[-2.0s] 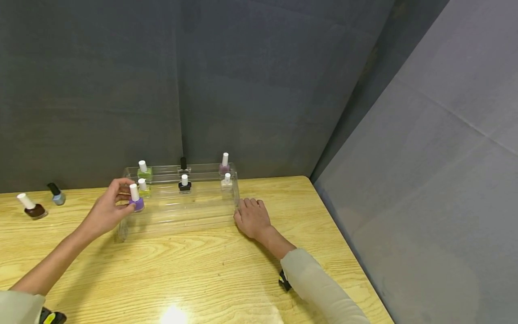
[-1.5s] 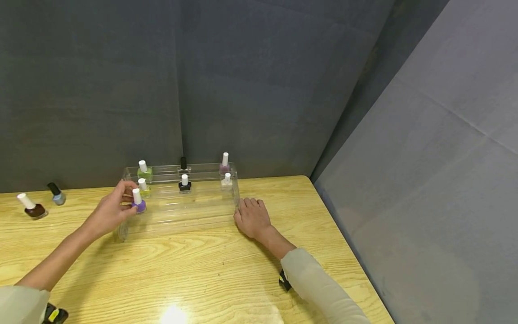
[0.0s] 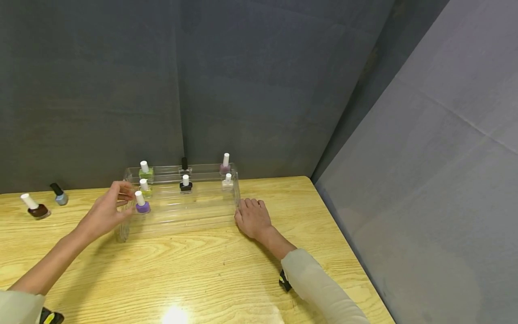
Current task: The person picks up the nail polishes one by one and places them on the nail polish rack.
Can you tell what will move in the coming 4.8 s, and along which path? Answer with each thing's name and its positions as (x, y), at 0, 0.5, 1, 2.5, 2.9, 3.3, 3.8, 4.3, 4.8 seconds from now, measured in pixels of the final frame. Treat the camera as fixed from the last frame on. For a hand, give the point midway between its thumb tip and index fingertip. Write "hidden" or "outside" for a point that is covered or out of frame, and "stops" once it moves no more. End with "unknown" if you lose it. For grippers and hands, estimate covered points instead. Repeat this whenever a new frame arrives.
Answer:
dark brown nail polish with white cap: (36, 207) (36, 207) (36, 207) (35, 207) (40, 208) (43, 209) (42, 210) (49, 205) (58, 198)
left hand: (143, 198) (87, 200) (42, 199) (46, 202) (52, 202) (55, 204) (58, 207) unknown

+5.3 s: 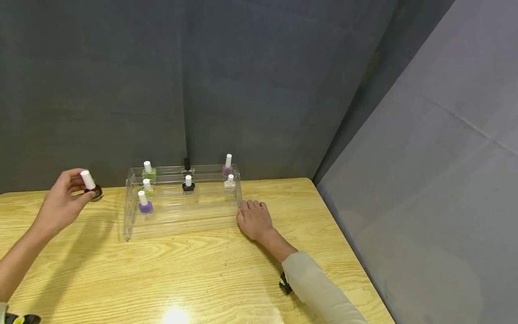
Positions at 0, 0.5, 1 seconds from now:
dark brown nail polish with white cap: (92, 187) (124, 182) (155, 187)
left hand: (101, 182) (134, 179) (164, 182)

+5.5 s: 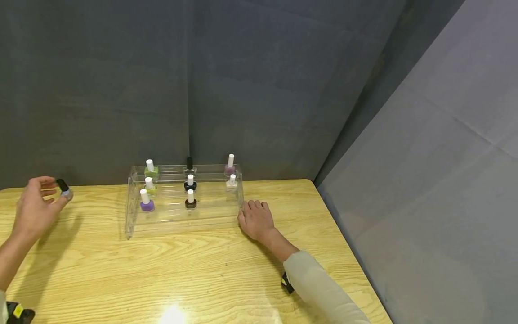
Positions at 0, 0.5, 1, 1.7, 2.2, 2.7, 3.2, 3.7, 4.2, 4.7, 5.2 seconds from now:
light blue nail polish with black cap: (66, 190) (66, 190) (66, 190) (66, 190) (66, 189) (68, 191) (68, 195) (74, 192) (92, 183) (120, 176) (150, 175)
left hand: (74, 186) (72, 186) (71, 184) (75, 182) (74, 181) (78, 185) (80, 189) (87, 187) (103, 179) (130, 173) (159, 172)

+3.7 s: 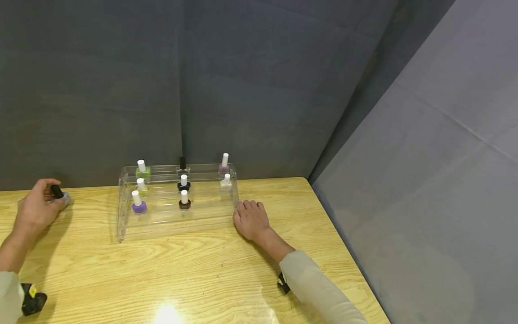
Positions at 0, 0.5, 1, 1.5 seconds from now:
light blue nail polish with black cap: (61, 195) (80, 186) (111, 177) (142, 176)
left hand: (76, 189) (92, 180) (121, 174) (151, 172)

